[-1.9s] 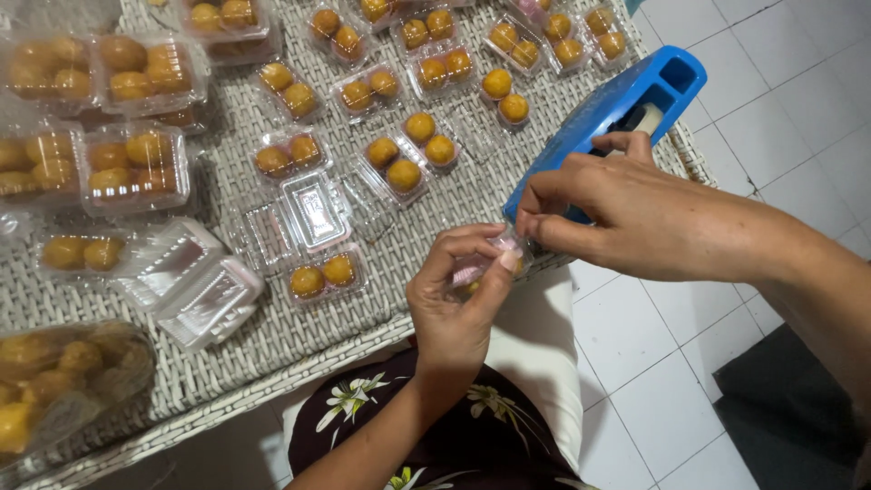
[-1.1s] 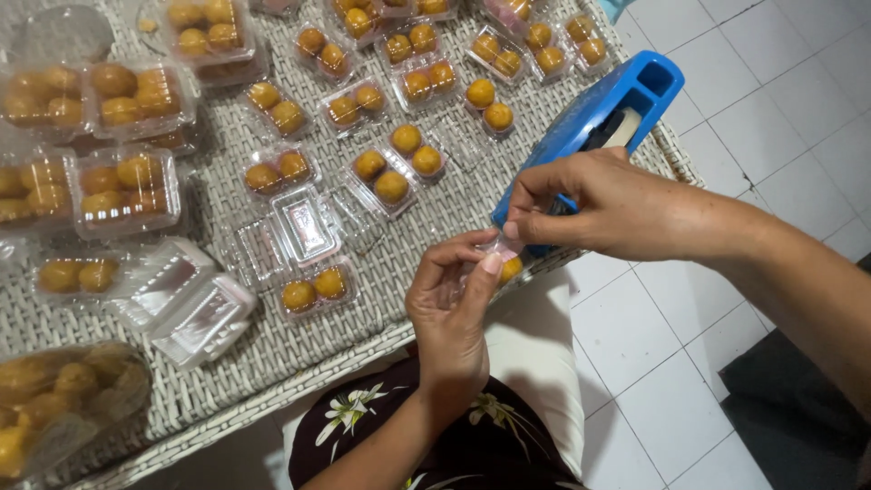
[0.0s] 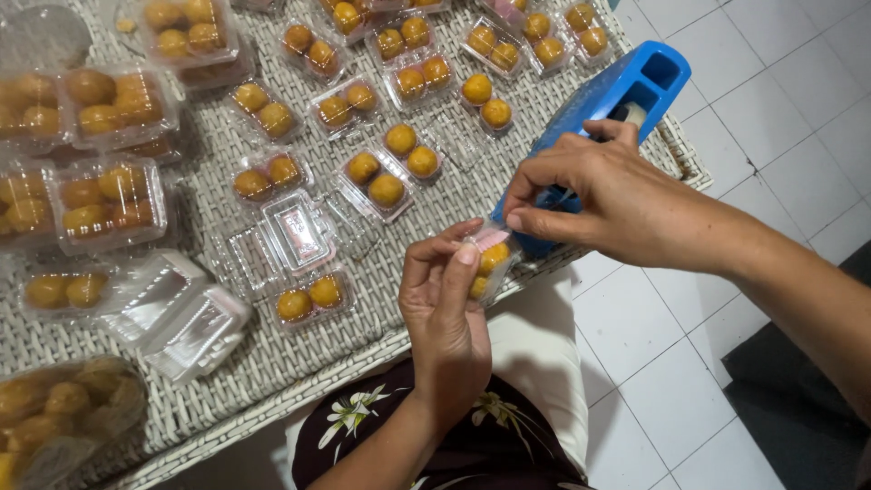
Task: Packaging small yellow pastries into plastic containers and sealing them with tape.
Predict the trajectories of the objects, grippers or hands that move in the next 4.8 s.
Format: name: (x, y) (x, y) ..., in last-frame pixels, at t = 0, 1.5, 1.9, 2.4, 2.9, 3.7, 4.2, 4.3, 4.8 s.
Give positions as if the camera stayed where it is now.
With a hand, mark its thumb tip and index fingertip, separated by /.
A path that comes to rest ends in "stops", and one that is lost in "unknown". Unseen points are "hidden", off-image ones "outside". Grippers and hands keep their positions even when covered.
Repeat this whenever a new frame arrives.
small clear plastic container with two yellow pastries: (487, 267) (484, 273) (489, 277) (485, 271) (498, 268) (508, 259) (524, 268) (525, 268) (531, 270)
left hand: (465, 253)/(459, 255) (470, 254)/(457, 259) (479, 262)/(466, 267) (471, 260)/(469, 245) (483, 247)/(484, 239) (515, 262)/(489, 236) (534, 275)/(512, 235) (536, 276)/(513, 234) (541, 276)/(519, 236)
right hand: (511, 226)/(511, 225) (483, 256)/(488, 240) (481, 263)/(495, 250) (484, 248)/(495, 236) (517, 212)/(525, 231) (508, 213)/(546, 236) (537, 189)/(542, 199) (551, 190)/(549, 202) (547, 218)/(562, 223)

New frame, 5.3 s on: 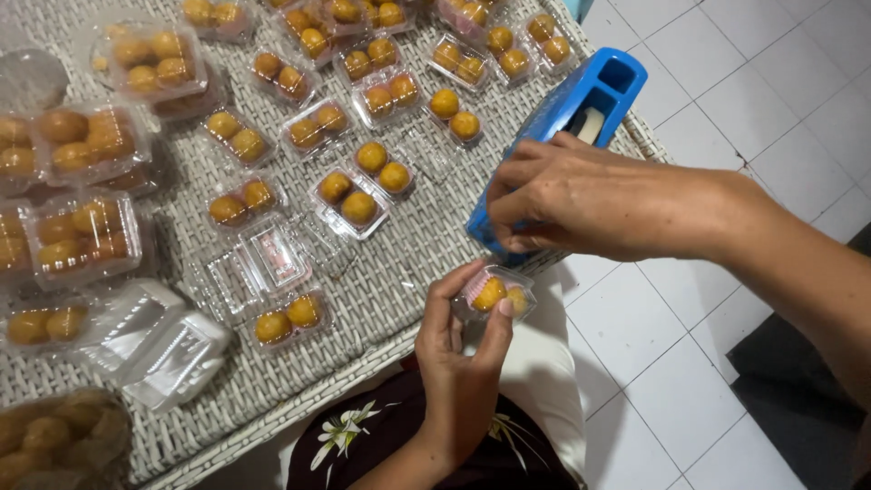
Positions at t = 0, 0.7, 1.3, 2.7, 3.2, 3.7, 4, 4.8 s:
small clear plastic container with two yellow pastries: (497, 295) (488, 289) (481, 284) (439, 364) (441, 358) (434, 350) (430, 347) (436, 344)
left hand: (505, 306)/(483, 266) (489, 293)/(465, 260) (486, 287)/(463, 255) (452, 383)/(430, 344) (449, 373)/(432, 347) (433, 371)/(412, 349) (434, 367)/(413, 345) (435, 362)/(421, 335)
right hand: (516, 253)/(528, 254) (501, 252)/(529, 247) (535, 218)/(515, 246) (459, 324)/(504, 342) (458, 320)/(496, 343) (446, 321)/(468, 343) (437, 322)/(462, 342) (453, 319)/(455, 338)

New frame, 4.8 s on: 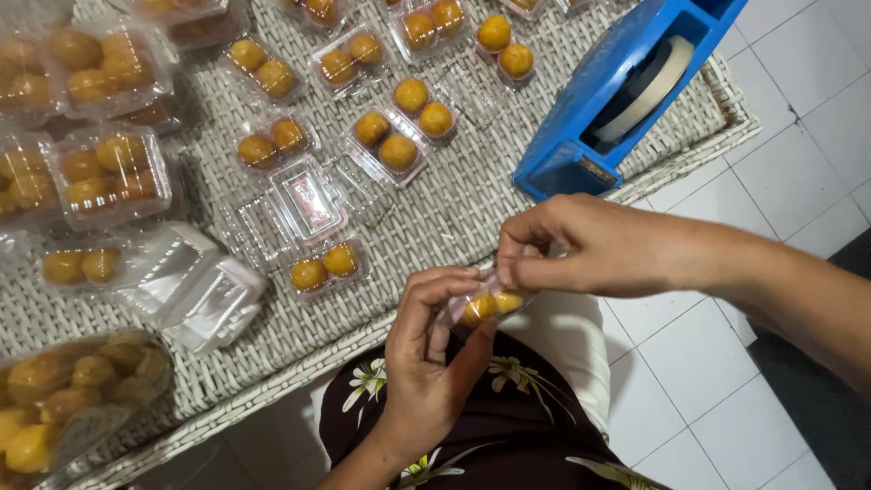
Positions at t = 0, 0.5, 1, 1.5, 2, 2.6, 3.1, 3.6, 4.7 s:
small clear plastic container with two yellow pastries: (489, 304) (481, 301) (483, 305) (479, 301) (467, 298) (476, 318) (458, 309) (463, 314) (443, 307)
left hand: (489, 323)/(476, 294) (479, 320)/(461, 287) (476, 323)/(461, 289) (468, 317)/(453, 283) (455, 310)/(440, 265) (475, 323)/(467, 284) (460, 309)/(447, 267) (477, 316)/(466, 285) (463, 317)/(452, 275)
right hand: (506, 278)/(506, 298) (513, 284)/(490, 270) (498, 284)/(513, 285) (491, 282)/(509, 283) (494, 278)/(511, 283) (486, 279)/(490, 290) (461, 270)/(472, 279) (493, 270)/(499, 287) (483, 272)/(499, 288)

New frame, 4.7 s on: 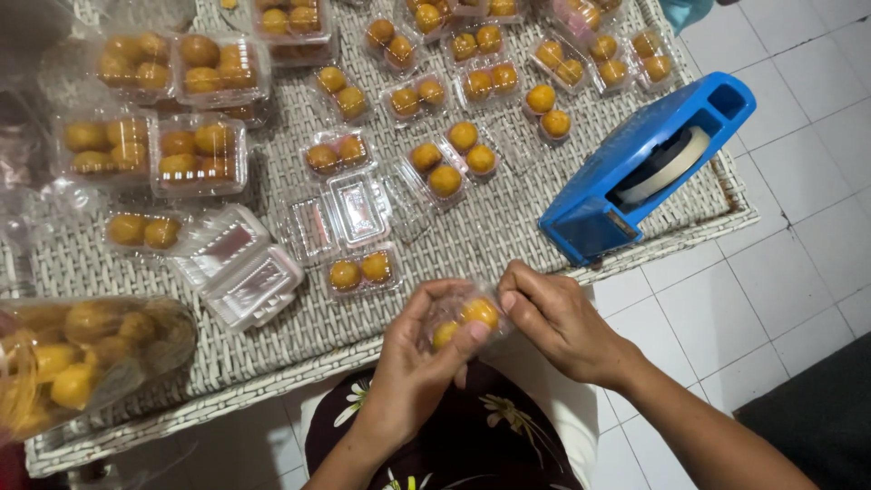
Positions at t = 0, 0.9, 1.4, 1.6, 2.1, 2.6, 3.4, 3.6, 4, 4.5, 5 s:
small clear plastic container with two yellow pastries: (464, 321) (450, 301) (457, 312) (464, 319) (469, 316) (475, 323) (471, 323) (468, 323) (478, 333) (473, 329) (469, 331)
left hand: (485, 330)/(476, 293) (467, 304)/(447, 270) (486, 320)/(474, 290) (493, 327)/(480, 301) (492, 332)/(463, 276) (498, 338)/(492, 299) (491, 346)/(478, 302) (489, 349)/(472, 304) (488, 345)/(485, 310) (487, 336)/(484, 287) (485, 342)/(482, 272)
right hand: (505, 295)/(514, 314) (498, 288)/(500, 298) (493, 280)/(503, 300) (502, 280)/(499, 291) (501, 292)/(509, 306) (509, 291)/(516, 309) (488, 293)/(500, 305) (488, 292)/(496, 304) (493, 297)/(498, 306) (504, 291)/(494, 296) (504, 299)/(502, 301)

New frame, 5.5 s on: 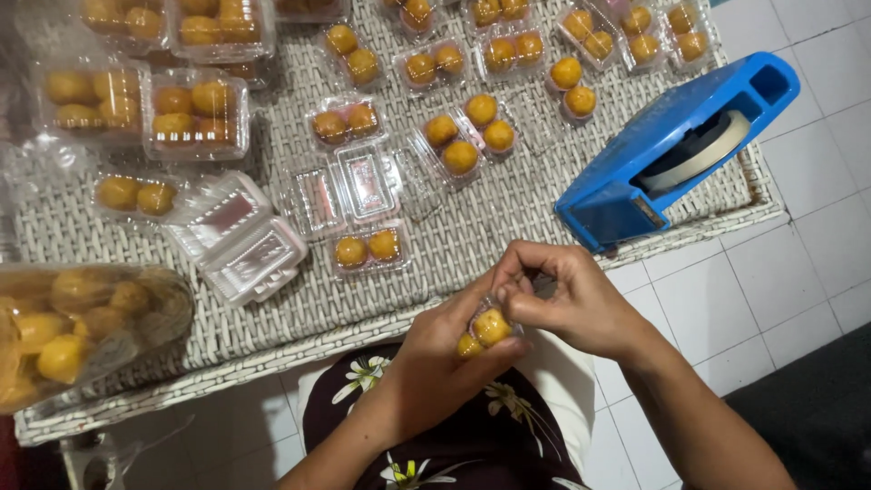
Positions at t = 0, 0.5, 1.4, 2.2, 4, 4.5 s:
small clear plastic container with two yellow pastries: (485, 331) (462, 315) (465, 308) (462, 239) outside outside
left hand: (524, 347)/(514, 262) (497, 313)/(486, 271) (492, 295)/(479, 270) (377, 299)/(386, 275) unknown
right hand: (503, 300)/(502, 301) (507, 313)/(512, 321) (501, 298)/(506, 301) (470, 257)/(477, 215) outside outside

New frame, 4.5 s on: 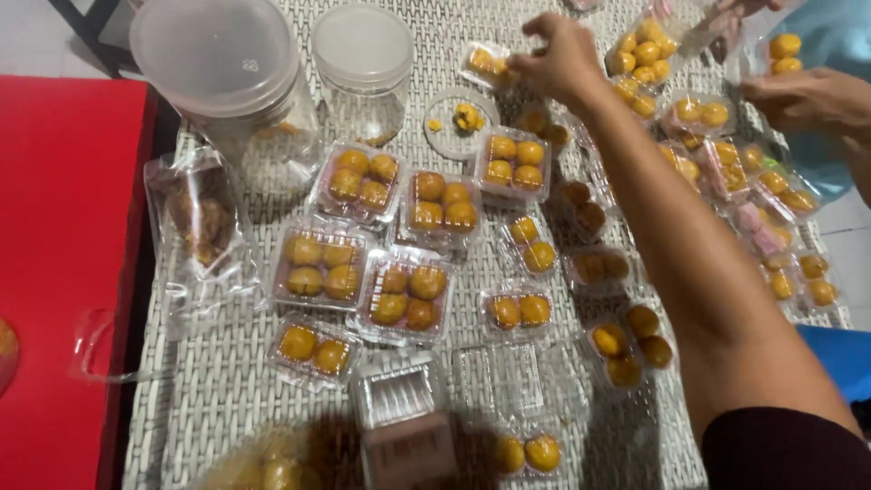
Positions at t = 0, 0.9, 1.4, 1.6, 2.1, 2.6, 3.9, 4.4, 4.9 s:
right hand: (510, 61)/(524, 33) (621, 423)/(663, 398) (617, 441)/(630, 422) outside outside outside/(676, 486) outside outside outside

